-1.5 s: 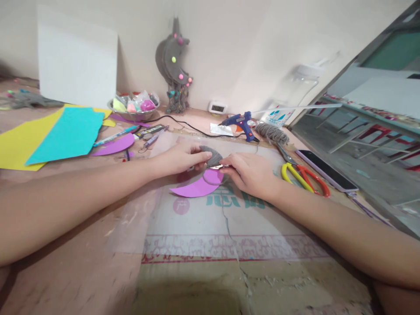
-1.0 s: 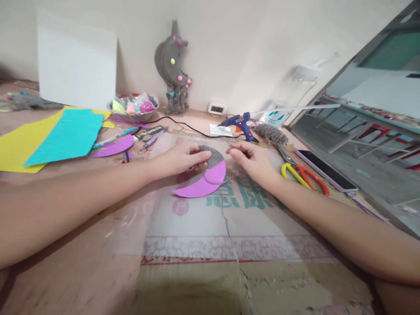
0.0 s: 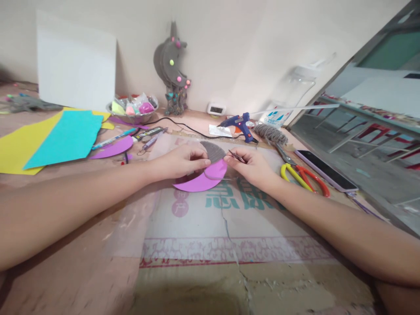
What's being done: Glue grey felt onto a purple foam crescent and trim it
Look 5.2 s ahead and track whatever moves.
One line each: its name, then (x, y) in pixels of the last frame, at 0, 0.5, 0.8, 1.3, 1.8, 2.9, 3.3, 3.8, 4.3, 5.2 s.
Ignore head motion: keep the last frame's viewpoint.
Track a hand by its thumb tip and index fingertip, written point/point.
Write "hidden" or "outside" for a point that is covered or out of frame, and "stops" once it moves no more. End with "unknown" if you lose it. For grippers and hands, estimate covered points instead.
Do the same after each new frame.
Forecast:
purple foam crescent wrapped with grey yarn: (211, 176) (210, 177) (209, 177) (209, 180) (207, 183) (207, 184) (211, 183) (212, 187) stops
small metal thread snips: (237, 157) (236, 159) (235, 160) (234, 161) (233, 163) (235, 162) (248, 161) (250, 160) (248, 160) (245, 158)
left hand: (212, 164)/(202, 171) (214, 158)/(203, 168) (212, 159)/(202, 168) (212, 161)/(201, 171) (215, 167)/(204, 173) (218, 170)/(209, 176) (227, 165)/(217, 175) (227, 166)/(213, 181) (224, 168)/(215, 178) (217, 170)/(213, 177)
right hand: (223, 158)/(228, 165) (222, 159)/(227, 166) (222, 160)/(227, 167) (222, 161)/(226, 168) (220, 165)/(222, 171) (219, 167)/(224, 172) (226, 172)/(226, 171) (226, 172)/(228, 172) (226, 170)/(228, 172) (226, 169)/(227, 167)

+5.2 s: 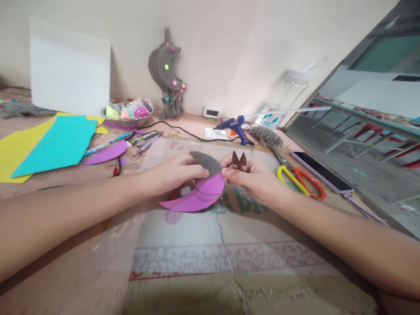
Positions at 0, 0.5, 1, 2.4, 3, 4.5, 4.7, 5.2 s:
purple foam crescent wrapped with grey yarn: (206, 191) (206, 189) (207, 189) (206, 190) (204, 192) (204, 183) (195, 171) (197, 165)
small metal thread snips: (239, 162) (237, 164) (230, 161) (228, 166) (227, 169) (231, 153) (227, 147) (220, 152)
right hand: (219, 173)/(221, 171) (219, 171)/(221, 171) (234, 167)/(226, 156) (233, 171)/(225, 163) (230, 173)/(222, 166) (230, 161)/(223, 149) (230, 153)/(223, 141) (225, 157)/(217, 149)

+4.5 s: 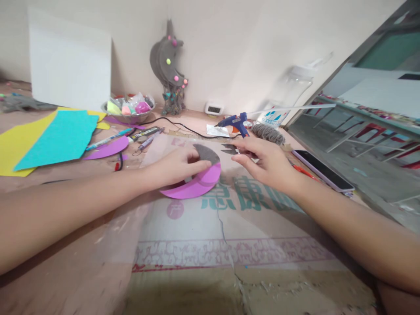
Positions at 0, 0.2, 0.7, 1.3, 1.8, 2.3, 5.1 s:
purple foam crescent wrapped with grey yarn: (205, 179) (197, 168) (199, 162) (189, 152) (190, 149) (190, 142) hidden
small metal thread snips: (234, 151) (229, 144) (222, 149) (224, 148) (224, 148) hidden hidden
left hand: (210, 164)/(198, 172) (204, 150)/(190, 161) (201, 142)/(191, 156) (186, 133)/(193, 133) (191, 128)/(183, 139) (189, 119)/(197, 126) unknown
right hand: (232, 158)/(225, 146) (232, 151)/(225, 138) (227, 154)/(219, 146) (238, 160)/(239, 171) (236, 182)/(224, 181) (215, 155)/(208, 147) (252, 132)/(254, 132)

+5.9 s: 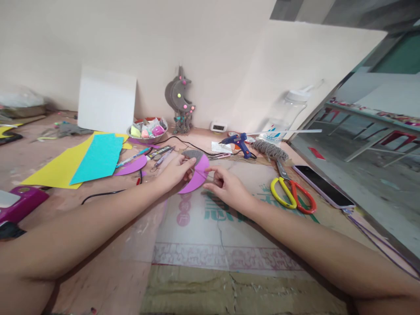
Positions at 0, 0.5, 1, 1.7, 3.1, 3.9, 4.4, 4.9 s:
purple foam crescent wrapped with grey yarn: (198, 173) (199, 171) (201, 180) hidden (192, 169) (202, 180) (201, 184) (200, 183)
blue hot glue gun: (238, 142) (238, 142) (238, 142) (238, 142) (238, 142) (237, 141) (248, 148) (239, 176)
left hand: (200, 158)/(192, 165) (199, 157)/(193, 164) (203, 164)/(206, 171) unknown
right hand: (204, 185)/(205, 171) (212, 172)/(211, 181) (213, 170)/(216, 177) (210, 177)/(209, 184) (226, 190)/(224, 211) (235, 146)/(239, 147) (237, 156)/(234, 157) (229, 183)/(230, 184)

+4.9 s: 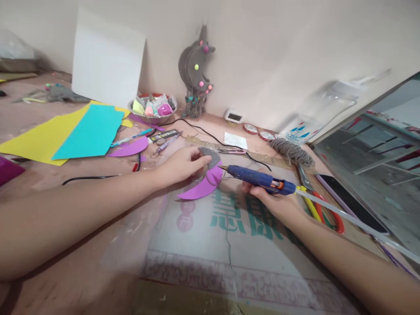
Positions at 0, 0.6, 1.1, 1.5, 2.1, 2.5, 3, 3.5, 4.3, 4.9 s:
blue hot glue gun: (261, 180) (249, 185) (247, 186) (246, 185) (246, 185) (247, 186) (246, 185) (248, 184) (249, 183) (254, 180)
right hand: (246, 186)/(245, 187) (235, 191)/(245, 191) (233, 192)/(243, 192) (232, 192)/(244, 192) (232, 192)/(244, 192) (233, 192)/(245, 192) (233, 191)/(244, 192) (234, 189)/(244, 192) (235, 188)/(247, 191) (240, 184)/(247, 186)

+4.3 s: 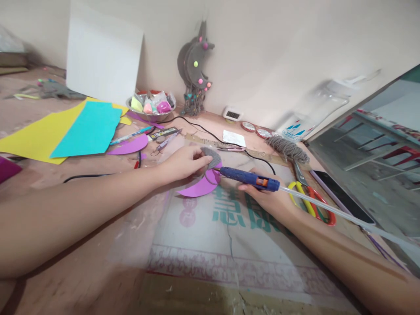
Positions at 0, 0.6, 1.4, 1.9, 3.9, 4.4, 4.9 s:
blue hot glue gun: (250, 179) (254, 176) (255, 173) (255, 173) (258, 133) stops
right hand: (236, 184)/(247, 187) (240, 180)/(247, 182) (243, 177)/(248, 181) (243, 175)/(248, 179) unknown

